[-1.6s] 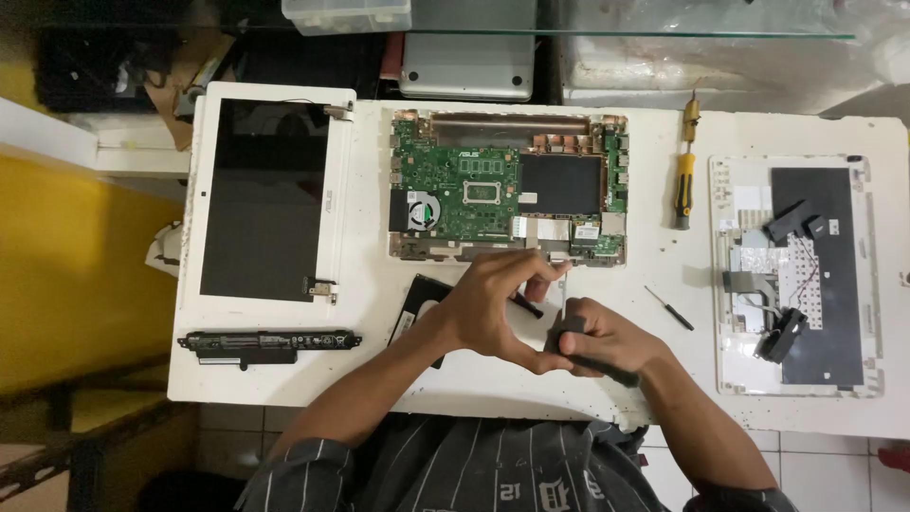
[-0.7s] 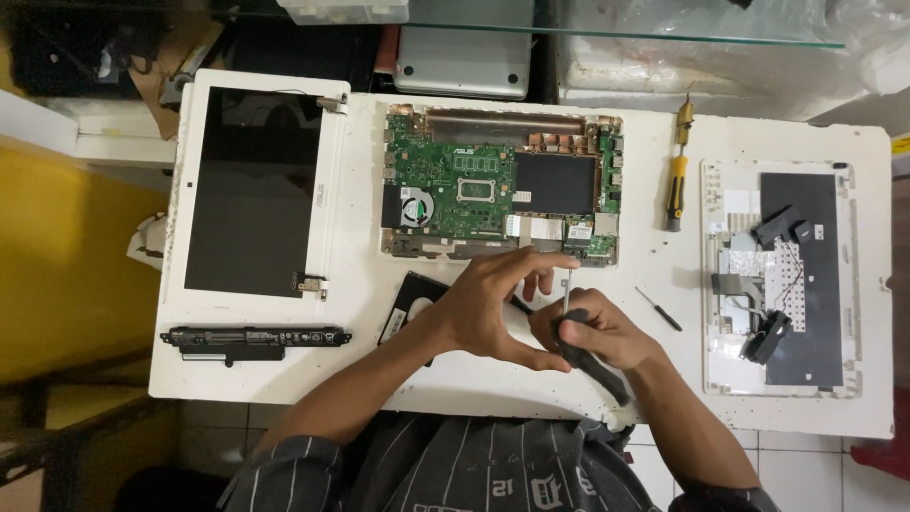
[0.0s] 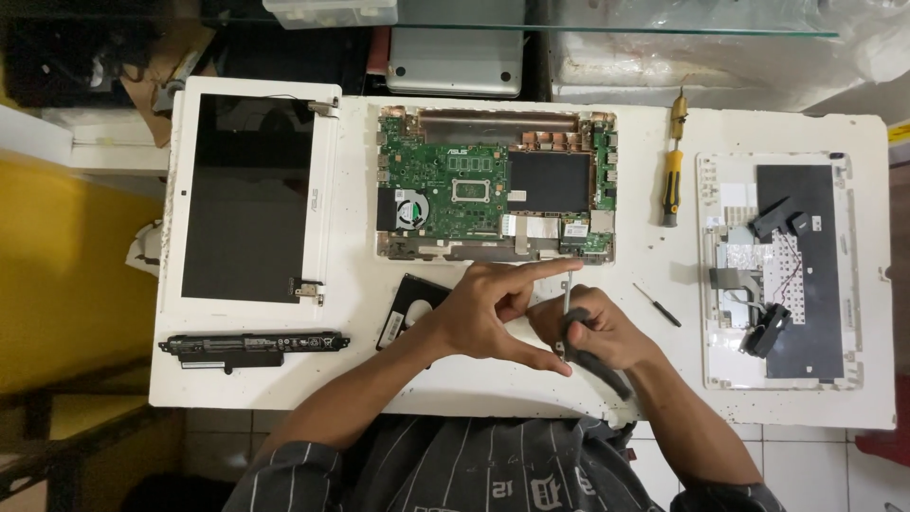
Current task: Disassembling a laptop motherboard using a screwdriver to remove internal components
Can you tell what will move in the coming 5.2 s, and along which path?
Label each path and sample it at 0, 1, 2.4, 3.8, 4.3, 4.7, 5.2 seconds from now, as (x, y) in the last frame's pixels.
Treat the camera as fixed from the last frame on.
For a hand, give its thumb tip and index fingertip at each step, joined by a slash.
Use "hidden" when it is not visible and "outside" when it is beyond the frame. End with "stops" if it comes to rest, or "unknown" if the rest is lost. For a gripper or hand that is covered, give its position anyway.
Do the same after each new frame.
thin silver metal bracket: (566, 313) (556, 301) (549, 301) (547, 302) (555, 308) (560, 316) (559, 309)
dark gray sandpaper piece: (591, 356) (581, 351) (561, 340) (571, 340) (585, 361) (600, 350) (591, 365)
left hand: (560, 371)/(571, 266) (555, 346)/(562, 247) (546, 339)/(560, 254) (545, 354)/(551, 255) (552, 360)/(561, 260) (556, 371)/(565, 270) (554, 359)/(562, 263)
right hand: (564, 330)/(564, 355) (547, 310)/(560, 349) (537, 313)/(538, 327) (557, 297)/(569, 337) (554, 322)/(580, 355) (562, 296)/(591, 342) (552, 336)/(588, 369)

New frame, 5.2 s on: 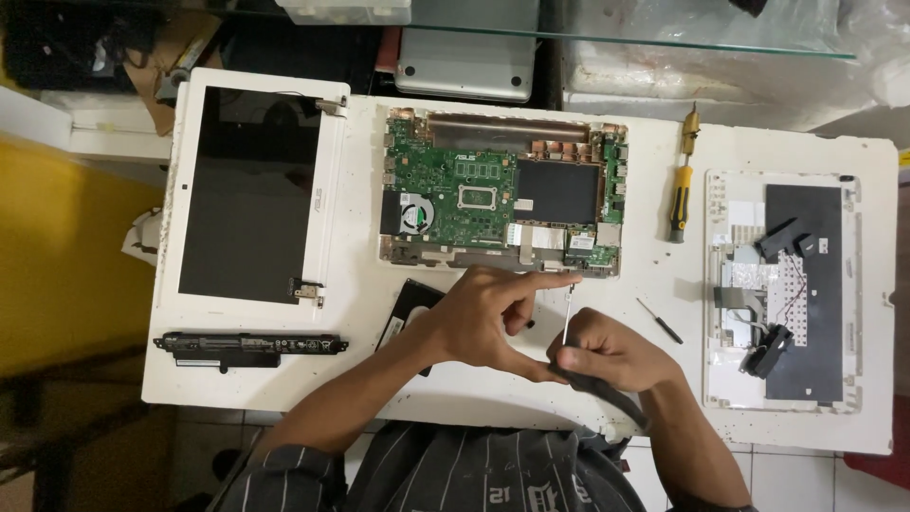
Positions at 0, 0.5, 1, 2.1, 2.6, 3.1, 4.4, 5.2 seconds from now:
thin silver metal bracket: (566, 329) (566, 327) (577, 330) (724, 361) (693, 391) (663, 398) (667, 395) (660, 385)
dark gray sandpaper piece: (594, 385) (598, 366) (604, 367) (712, 377) (676, 402) (680, 402) (657, 409) (640, 407)
left hand: (558, 380)/(571, 282) (558, 380)/(571, 281) (572, 382)/(587, 283) (698, 416)/(755, 313) (676, 431)/(718, 346) (640, 446)/(688, 362) (641, 442)/(693, 366) (636, 434)/(683, 351)
right hand: (556, 355)/(590, 388) (569, 336)/(599, 378) (570, 331)/(606, 377) (723, 345)/(681, 354) (689, 366)/(673, 381) (690, 367)/(663, 394) (675, 376)/(645, 407) (657, 371)/(632, 408)

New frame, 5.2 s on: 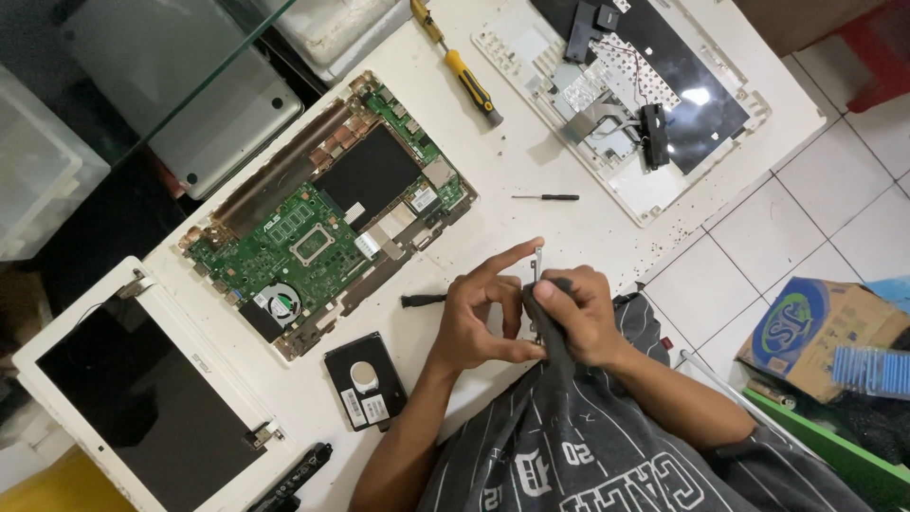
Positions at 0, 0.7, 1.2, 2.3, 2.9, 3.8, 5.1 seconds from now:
thin silver metal bracket: (539, 296) (516, 261) (484, 262) (501, 262) (487, 270) (487, 270) (480, 262)
dark gray sandpaper piece: (549, 320) (557, 274) (529, 312) (537, 289) (531, 295) (530, 296) (524, 299)
left hand: (549, 357)/(537, 249) (512, 284)/(513, 259) (474, 251)/(474, 216) (490, 256)/(496, 243) (478, 257)/(485, 243) (491, 267)/(472, 242) (479, 259)/(459, 238)
right hand: (535, 280)/(547, 324) (556, 228)/(543, 249) (505, 291)/(509, 306) (516, 268)/(532, 268) (512, 274)/(529, 277) (510, 271)/(512, 275) (501, 269)/(530, 299)

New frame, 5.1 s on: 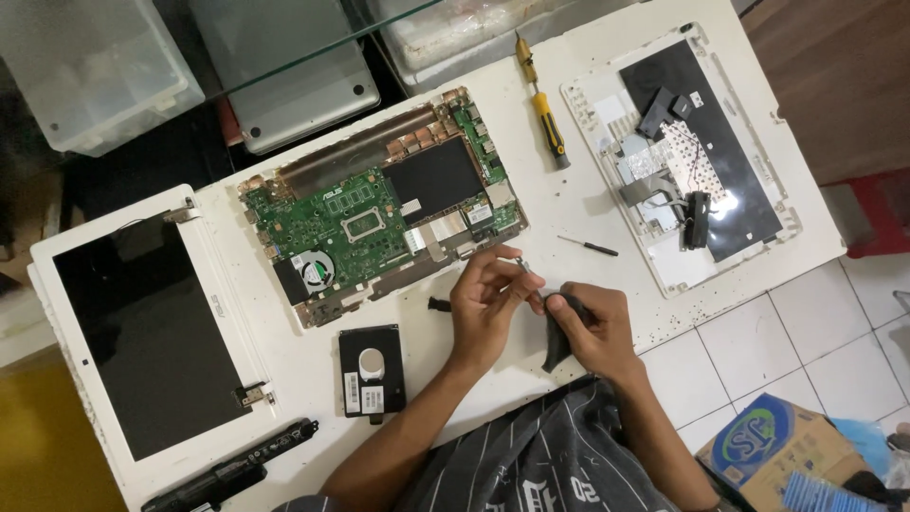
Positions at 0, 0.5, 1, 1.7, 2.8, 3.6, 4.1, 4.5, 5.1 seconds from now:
thin silver metal bracket: (532, 280) (532, 284) (533, 284) (538, 295) (581, 300) (588, 319) (592, 320) (578, 309) (591, 317)
dark gray sandpaper piece: (562, 326) (562, 331) (564, 320) (562, 329) (595, 337) (651, 290) (631, 297) (614, 294) (622, 292)
left hand: (532, 277)/(517, 253) (526, 269)/(511, 252) (530, 274)/(516, 254) (538, 285)/(526, 267) (582, 336)/(580, 252) (590, 378)/(598, 277) (585, 377)/(600, 283) (575, 361)/(589, 273) (592, 377)/(598, 278)
right hand: (549, 292)/(566, 327) (558, 292)/(572, 330) (554, 293)/(579, 327) (549, 297)/(568, 327) (582, 307)/(589, 332) (667, 274)/(654, 274) (632, 288)/(622, 289) (616, 303)/(614, 286) (611, 291)/(610, 277)

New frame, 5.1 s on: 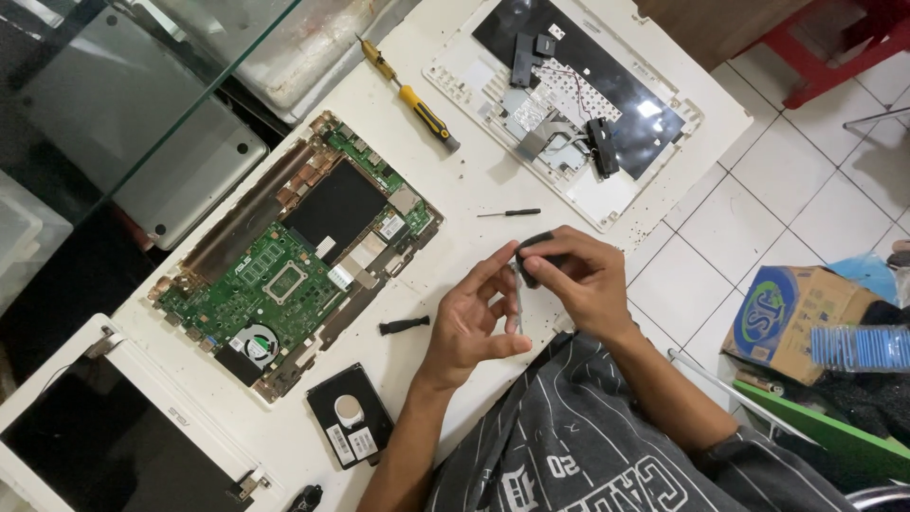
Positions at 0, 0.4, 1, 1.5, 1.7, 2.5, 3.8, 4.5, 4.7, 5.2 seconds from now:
thin silver metal bracket: (518, 293) (514, 292) (517, 294) (523, 296) (520, 296) (514, 291) (487, 290) stops
dark gray sandpaper piece: (537, 257) (535, 271) (549, 268) (553, 271) (553, 273) (541, 273) (509, 292) (514, 268) (519, 258) (521, 267)
left hand: (536, 351)/(513, 251) (530, 348)/(512, 253) (524, 351)/(517, 250) (527, 355)/(528, 256) (526, 356)/(524, 254) (524, 349)/(515, 251) (497, 347)/(488, 250) (507, 350)/(494, 251) (506, 353)/(492, 252) (503, 357)/(492, 252)
right hand: (527, 261)/(521, 248) (526, 261)/(522, 260) (533, 268)/(523, 271) (537, 267)/(528, 269) (538, 263)/(532, 265) (524, 270)/(519, 268) (489, 284)/(494, 287) (503, 258)/(498, 259) (507, 249)/(505, 246) (507, 258)/(506, 256)

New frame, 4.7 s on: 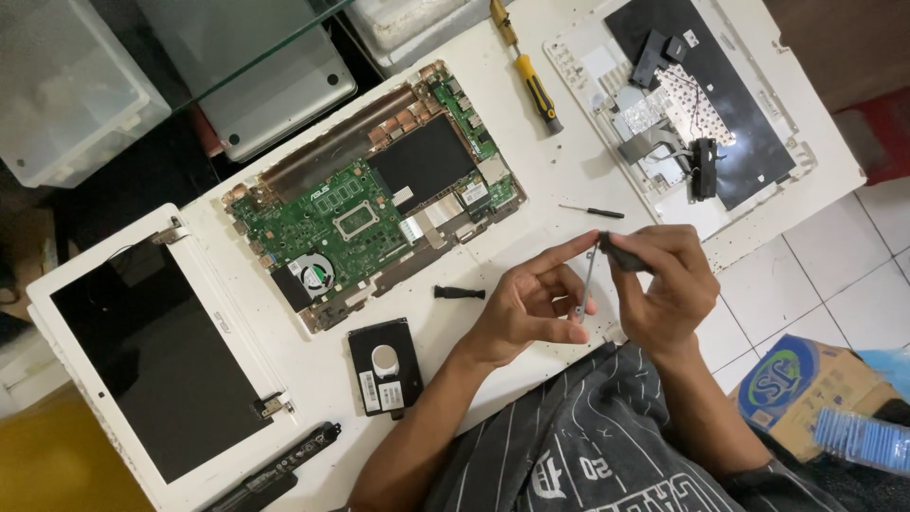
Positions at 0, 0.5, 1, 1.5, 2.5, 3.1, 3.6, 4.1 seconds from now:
thin silver metal bracket: (587, 280) (587, 282) (583, 282) (583, 283) (586, 302) (564, 274) (555, 273) (532, 279)
dark gray sandpaper piece: (626, 255) (625, 264) (617, 277) (607, 294) (611, 261) (576, 264) (574, 272) (554, 281)
left hand: (588, 345)/(592, 242) (587, 348)/(594, 241) (584, 343)/(589, 242) (587, 345)/(587, 239) (592, 356)/(587, 256) (584, 315)/(550, 227) (572, 297)/(542, 243) (545, 290)/(520, 248)
right hand: (613, 243)/(615, 239) (611, 252)/(613, 248) (605, 276)/(601, 270) (591, 286)/(587, 289) (612, 255)/(587, 270) (583, 252)/(562, 263) (554, 263)/(560, 257) (539, 267)/(542, 264)

